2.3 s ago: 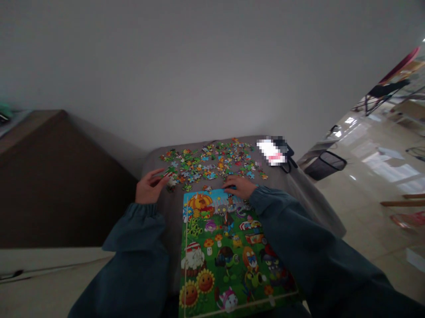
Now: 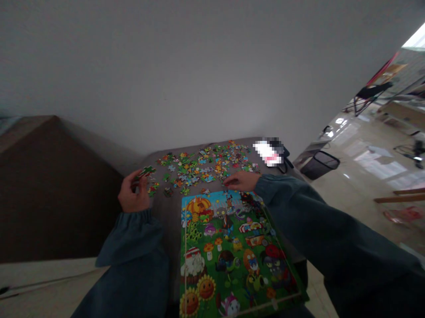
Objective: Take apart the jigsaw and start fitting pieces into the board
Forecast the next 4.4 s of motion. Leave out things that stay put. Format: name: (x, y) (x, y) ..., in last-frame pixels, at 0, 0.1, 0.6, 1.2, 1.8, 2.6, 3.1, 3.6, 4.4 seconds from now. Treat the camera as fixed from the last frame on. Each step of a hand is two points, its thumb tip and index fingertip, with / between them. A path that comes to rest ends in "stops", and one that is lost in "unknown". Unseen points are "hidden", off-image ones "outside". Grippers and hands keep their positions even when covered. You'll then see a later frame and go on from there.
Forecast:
dark green jigsaw piece: (148, 170) (149, 170) (153, 170) (154, 170) (155, 171) (156, 172) (156, 175) (157, 173) (157, 171)
left hand: (145, 177)/(141, 171) (145, 177)/(141, 171) (148, 177)/(146, 172) (150, 177)/(147, 172) (152, 177)/(149, 171) stops
right hand: (227, 186)/(222, 185) (221, 176)/(215, 174) (187, 182)/(185, 171) (187, 186)/(184, 173) (191, 185)/(188, 174) (215, 177)/(210, 168) (231, 177)/(227, 168) (232, 179)/(226, 172) (234, 179)/(228, 168)

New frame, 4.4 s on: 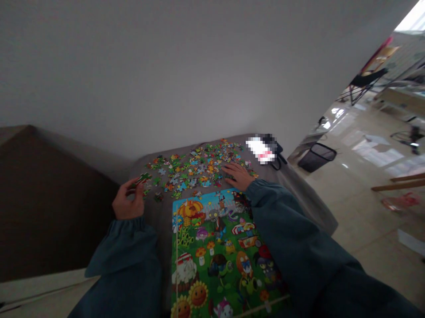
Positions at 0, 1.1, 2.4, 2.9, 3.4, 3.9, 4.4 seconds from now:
right hand: (226, 179)/(221, 169) (222, 184)/(216, 180) (216, 181)/(214, 178) (219, 180)/(217, 178) (218, 184)/(214, 178) (219, 182)/(217, 170) (219, 181)/(217, 172)

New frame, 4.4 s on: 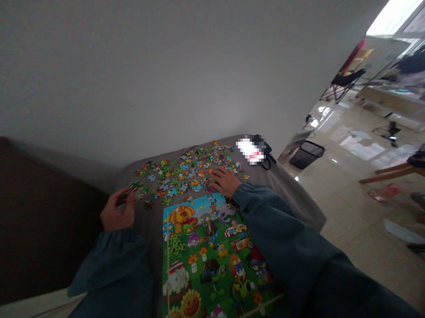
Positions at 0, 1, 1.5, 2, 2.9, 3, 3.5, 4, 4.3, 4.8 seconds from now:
dark green jigsaw piece: (135, 186) (141, 186) (146, 186) (147, 185) (145, 187) (145, 187) (146, 187) (146, 187) (147, 186) (157, 202)
left hand: (133, 193)/(128, 187) (139, 192)/(129, 187) (143, 192)/(134, 188) (143, 191)/(135, 187) (142, 193)/(136, 188) (143, 193)/(137, 188) (143, 193)/(137, 188) (143, 193)/(136, 188) (143, 193)/(136, 188) (155, 209)/(150, 204)
right hand: (210, 185)/(208, 175) (233, 164)/(227, 163) (241, 167)/(236, 163) (245, 169)/(241, 165) (234, 173)/(230, 166) (234, 174)/(230, 167) (235, 175)/(231, 170) stops

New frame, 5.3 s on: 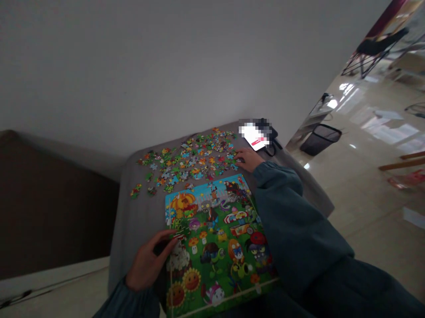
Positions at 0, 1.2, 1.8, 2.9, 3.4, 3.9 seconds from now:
left hand: (179, 240)/(177, 235) (186, 289)/(182, 257) (174, 285)/(178, 259) (173, 281)/(180, 257) (170, 283)/(177, 259) (169, 281)/(177, 257)

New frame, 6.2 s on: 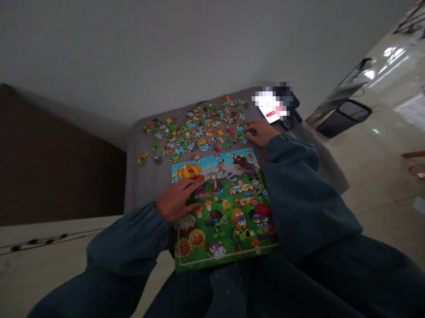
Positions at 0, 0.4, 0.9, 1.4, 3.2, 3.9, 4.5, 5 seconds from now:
green and orange jigsaw piece: hidden hidden hidden hidden hidden hidden (163, 125) (144, 125)
left hand: (200, 203)/(205, 181) (187, 188)/(189, 170) (166, 156)/(169, 153) (155, 155)/(158, 152) (131, 144)/(129, 144) (154, 130)/(155, 128) (170, 135)/(166, 131) (144, 125)/(145, 132)

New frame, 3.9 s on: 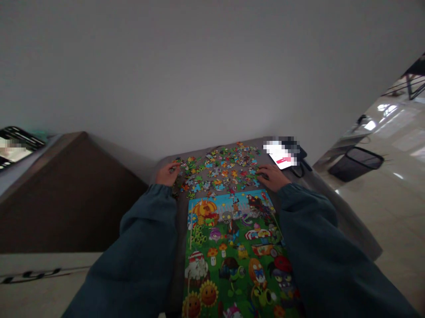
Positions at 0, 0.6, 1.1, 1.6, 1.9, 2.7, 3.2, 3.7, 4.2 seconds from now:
green and orange jigsaw piece: hidden (187, 163) (173, 164) (167, 183) (175, 186) (214, 195) (210, 188) (200, 183) (199, 186)
left hand: (179, 168)/(180, 165) (192, 172)/(188, 168) (173, 164)/(172, 169) (168, 168)/(165, 181) (179, 172)/(175, 187) (218, 198)/(210, 207) (215, 190)/(208, 199) (204, 182)/(199, 196) (203, 187)/(202, 195)
right hand: (257, 178)/(255, 174) (257, 177)/(255, 174) (257, 177)/(255, 174) (258, 176)/(255, 173) (258, 176)/(255, 173) (263, 173)/(261, 175) (269, 166)/(268, 168) (265, 173)/(263, 172) (257, 160)/(256, 160)

